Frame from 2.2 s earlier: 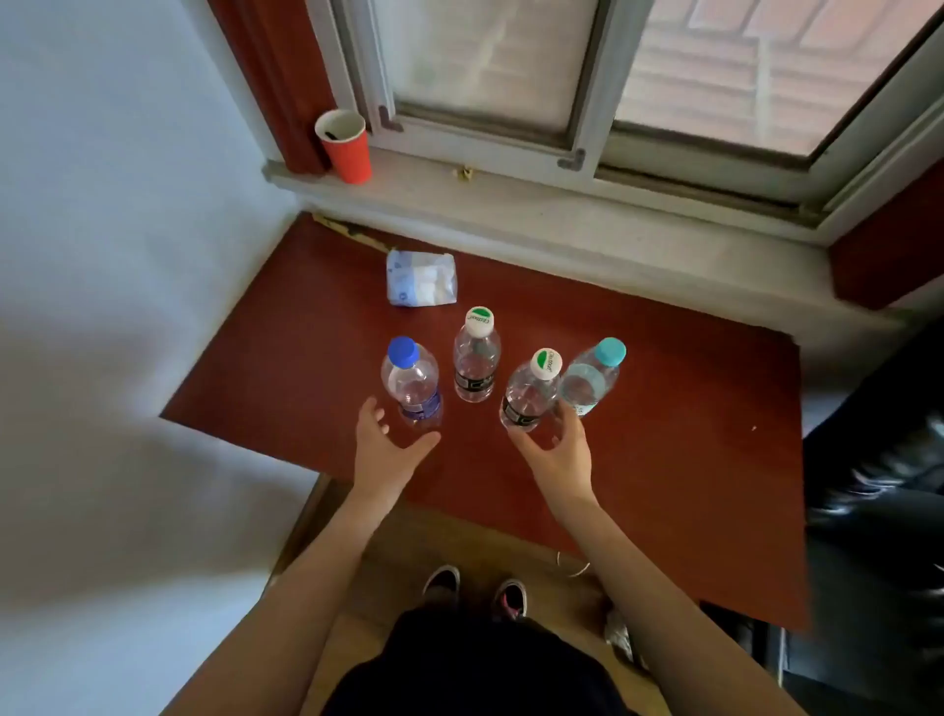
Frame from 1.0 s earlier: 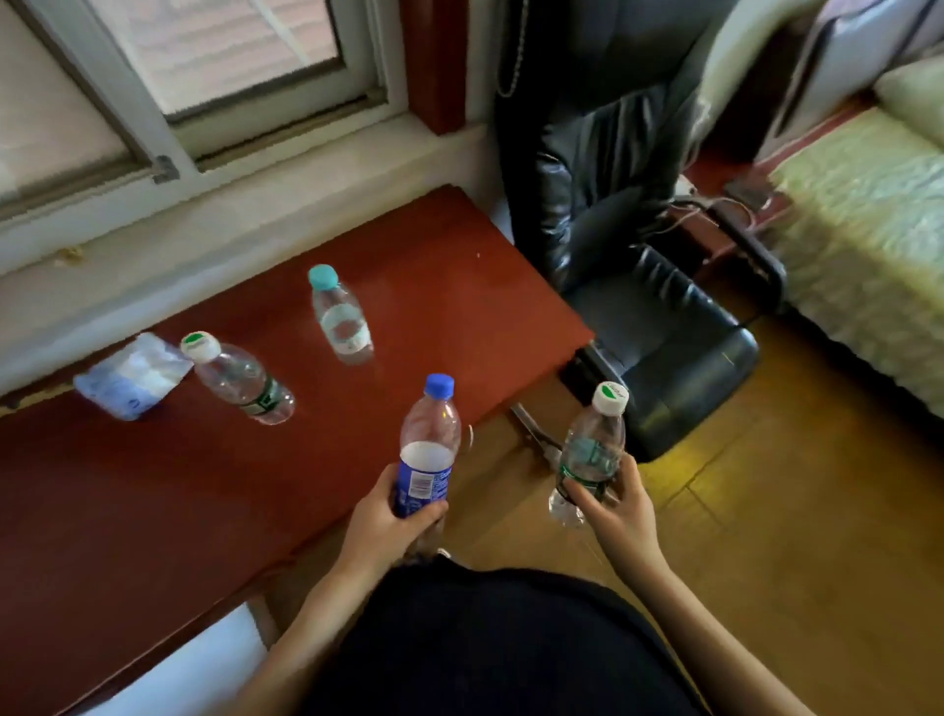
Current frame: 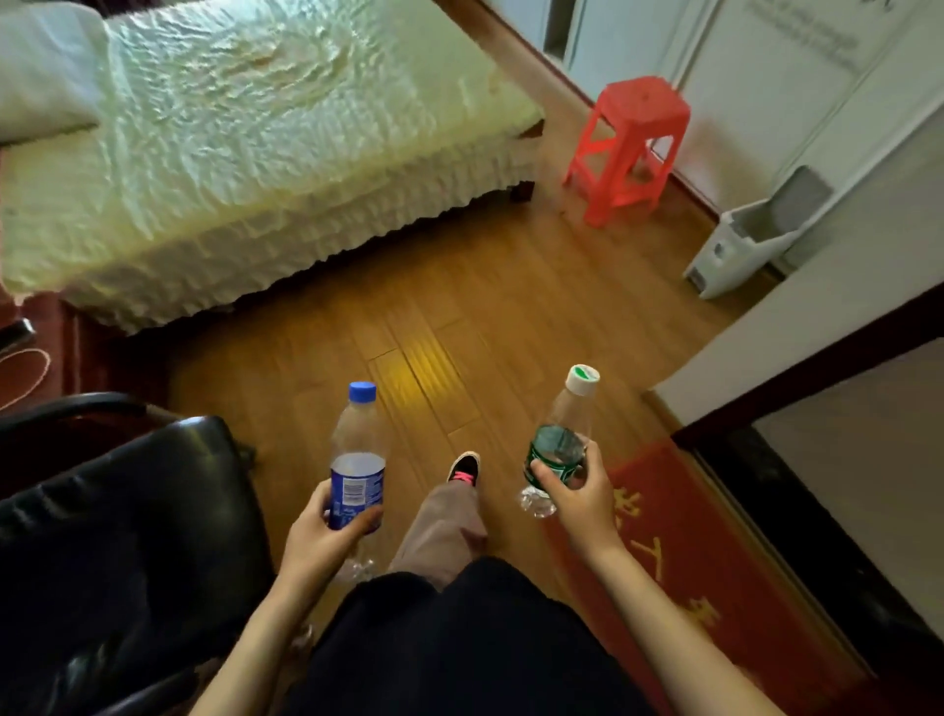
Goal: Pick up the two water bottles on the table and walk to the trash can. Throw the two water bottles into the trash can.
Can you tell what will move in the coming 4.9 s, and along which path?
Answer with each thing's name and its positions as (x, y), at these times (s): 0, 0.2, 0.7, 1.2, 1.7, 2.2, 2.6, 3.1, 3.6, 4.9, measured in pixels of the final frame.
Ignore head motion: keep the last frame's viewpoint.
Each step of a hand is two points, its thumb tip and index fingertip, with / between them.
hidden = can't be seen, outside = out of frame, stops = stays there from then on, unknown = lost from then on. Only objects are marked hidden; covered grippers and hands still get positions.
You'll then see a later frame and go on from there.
clear bottle with blue cap and blue label: (357, 477) (401, 347) (567, 193) (657, 97) (726, 43) (812, 57) (807, 132) (774, 220) (753, 251) hidden
clear bottle with white cap and green label: (559, 441) (585, 343) (697, 247) (786, 127) (843, 83) (889, 103) (869, 154) (810, 232) (801, 240) (751, 226)
left hand: (384, 515)/(362, 484) (418, 379)/(406, 356) (574, 210)/(565, 199) (664, 114)/(655, 104) (732, 50)/(722, 49) (816, 58)/(808, 60) (809, 134)/(807, 131) (769, 221)/(773, 217) (746, 253)/(751, 248) (739, 211)/(741, 207)
right hand: (536, 470)/(556, 445) (561, 362)/(582, 345) (671, 252)/(701, 254) (764, 133)/(786, 139) (822, 85)/(848, 98) (869, 102)/(888, 118) (851, 151)/(866, 163) (792, 232)/(808, 234) (785, 238)/(795, 243) (738, 225)/(750, 232)

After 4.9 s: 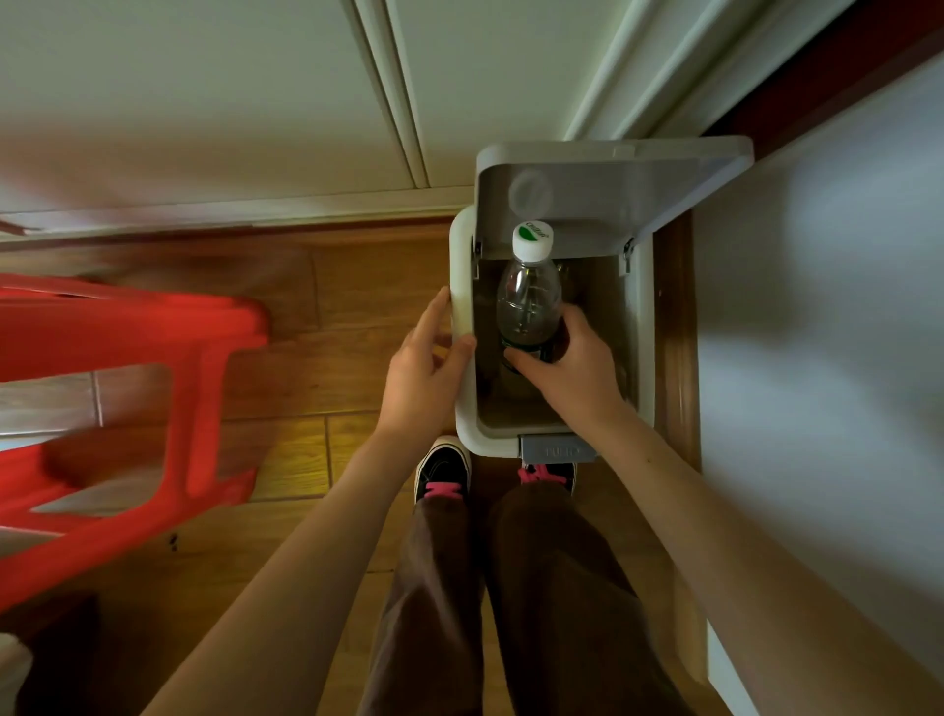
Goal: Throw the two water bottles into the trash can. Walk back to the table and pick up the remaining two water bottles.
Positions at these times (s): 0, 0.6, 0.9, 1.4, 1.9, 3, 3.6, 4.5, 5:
clear bottle with white cap and green label: (528, 310) (507, 359) (507, 359) (507, 359) hidden hidden hidden hidden hidden
left hand: (467, 334)/(444, 285) (463, 336)/(452, 308) unknown
right hand: (505, 353)/(536, 309) (555, 332)/(580, 296) unknown

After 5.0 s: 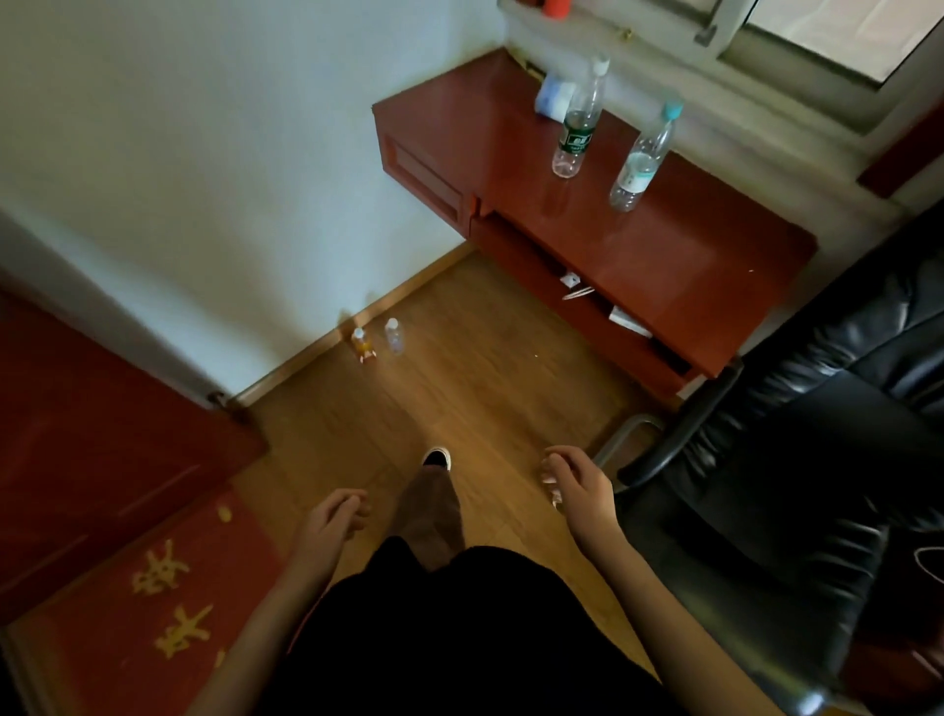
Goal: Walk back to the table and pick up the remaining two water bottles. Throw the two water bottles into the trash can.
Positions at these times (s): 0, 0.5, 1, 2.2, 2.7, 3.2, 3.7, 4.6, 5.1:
clear bottle with white cap and green label: (580, 124) (580, 124) (580, 124) (593, 109) (613, 131) (624, 330) (629, 614) outside hidden
clear bottle with teal cap: (643, 162) (643, 162) (643, 162) (645, 149) (655, 207) (574, 453) (428, 686) outside hidden
left hand: (355, 502)/(373, 503) (414, 249)/(428, 253) (485, 186)/(496, 189) (589, 132)/(597, 115) (599, 156)/(621, 137) (595, 339)/(629, 339) (585, 583)/(622, 613) outside unknown
right hand: (550, 453)/(541, 454) (572, 316)/(562, 315) (599, 214)/(591, 214) (622, 149)/(653, 152) (632, 199)/(664, 214) (564, 429)/(582, 468) (450, 651)/(421, 706) outside unknown

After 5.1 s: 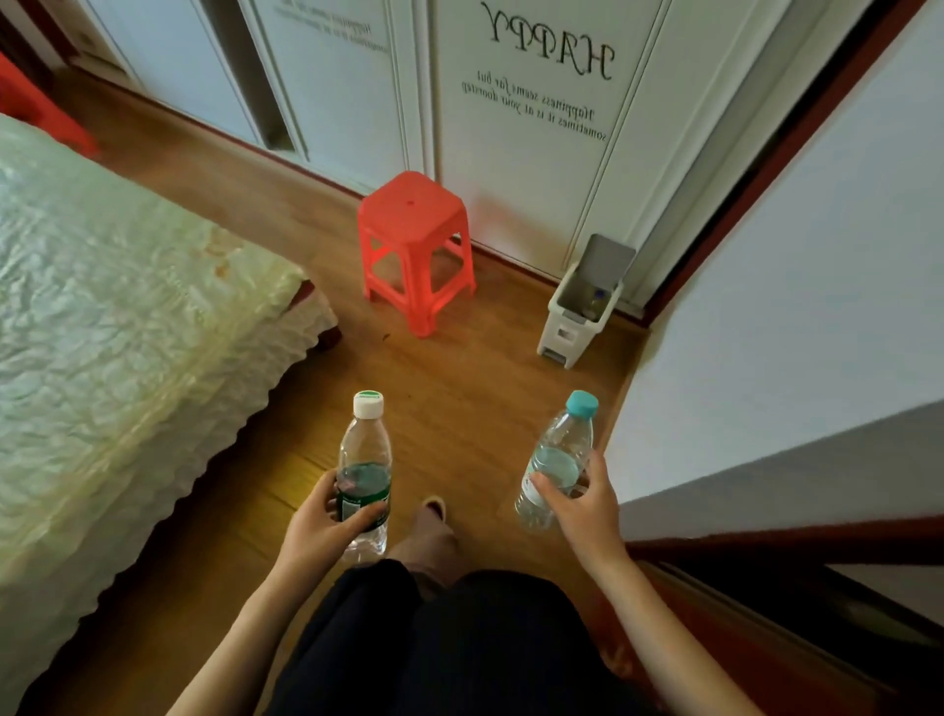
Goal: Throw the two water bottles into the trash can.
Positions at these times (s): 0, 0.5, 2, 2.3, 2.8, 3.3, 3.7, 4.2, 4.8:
clear bottle with white cap and green label: (364, 477) (449, 257) (582, 241) (595, 299) (588, 320) (591, 314) stops
clear bottle with teal cap: (555, 462) (587, 288) (642, 257) (636, 293) (634, 302) (602, 279) (581, 300) (574, 306) (581, 285)
left hand: (386, 510)/(363, 475) (460, 261)/(450, 245) (591, 233)/(584, 233) (597, 296)/(597, 287) (589, 317)/(587, 306) (567, 279)/(566, 272) (565, 280)/(566, 272) (565, 281)/(565, 272) (581, 216)/(584, 217)
right hand: (534, 474)/(561, 446) (566, 290)/(597, 285) (629, 254)/(649, 263) (623, 296)/(640, 296) (620, 302)/(635, 308) (591, 279)/(606, 280) (571, 303)/(582, 303) (566, 310)/(579, 312) (614, 237)/(618, 241)

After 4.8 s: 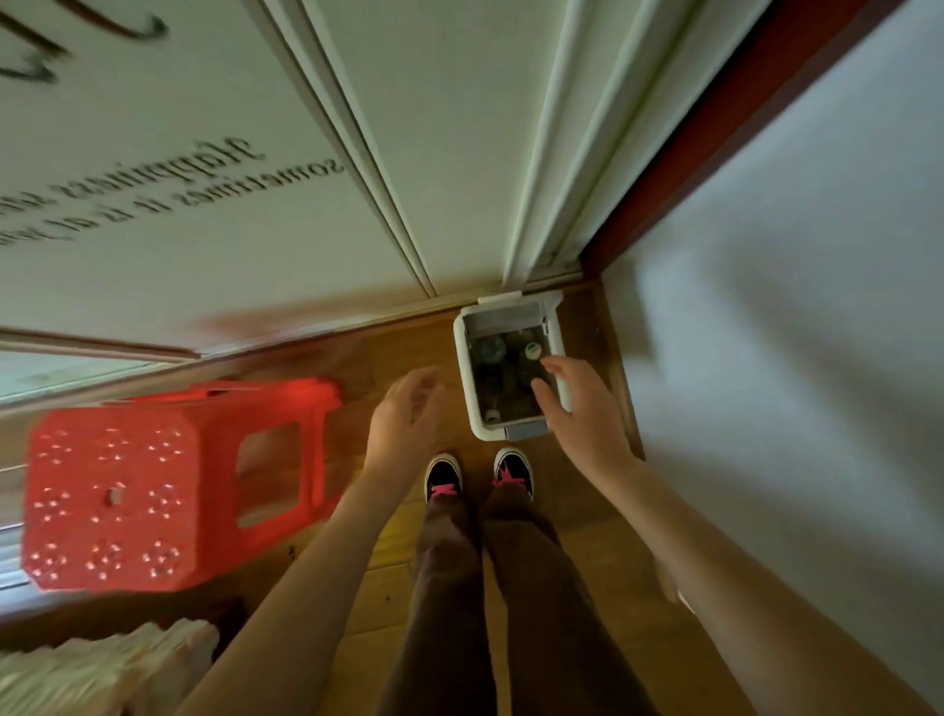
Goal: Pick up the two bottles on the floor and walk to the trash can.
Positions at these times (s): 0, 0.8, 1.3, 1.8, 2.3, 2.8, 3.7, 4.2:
left hand: (443, 391)/(445, 372) (395, 616)/(447, 657) (473, 600)/(497, 608) outside outside outside outside outside
right hand: (537, 382)/(541, 360) (903, 687)/(837, 663) outside outside outside outside outside outside

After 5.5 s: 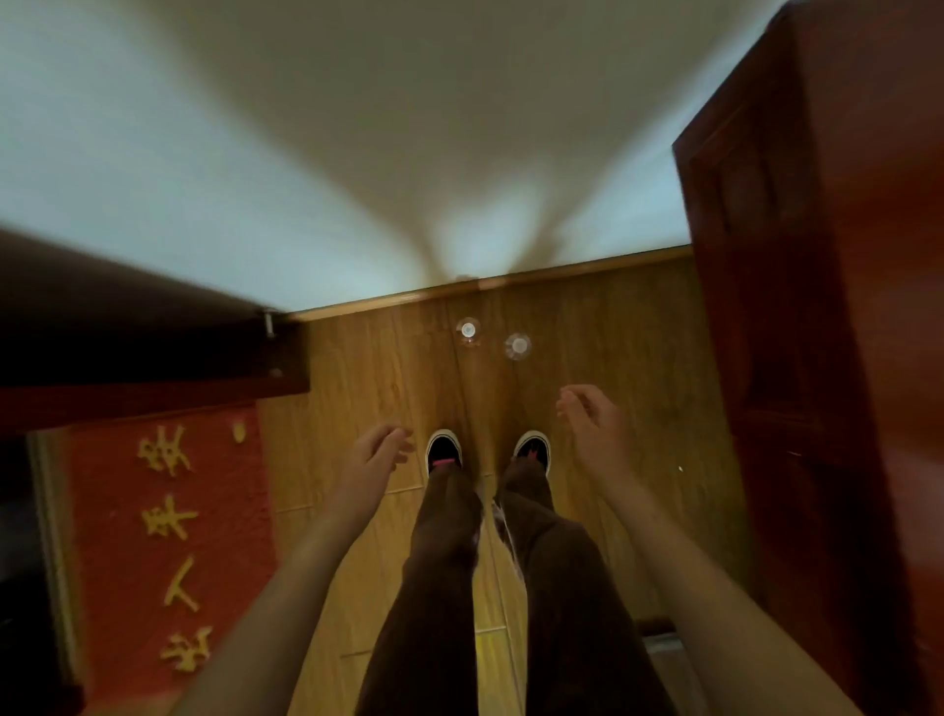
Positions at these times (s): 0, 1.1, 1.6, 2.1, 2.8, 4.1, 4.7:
amber drink bottle with white cap: (468, 334) (450, 345) (198, 398) outside outside outside outside
small clear bottle with white cap and pale label: (518, 347) (523, 347) (482, 356) (17, 622) outside outside outside
left hand: (400, 430)/(417, 434) (461, 365)/(447, 337) (271, 473)/(235, 374) outside outside outside outside
right hand: (565, 395)/(554, 395) (501, 363)/(516, 349) (441, 432)/(478, 366) outside/(44, 591) outside outside outside

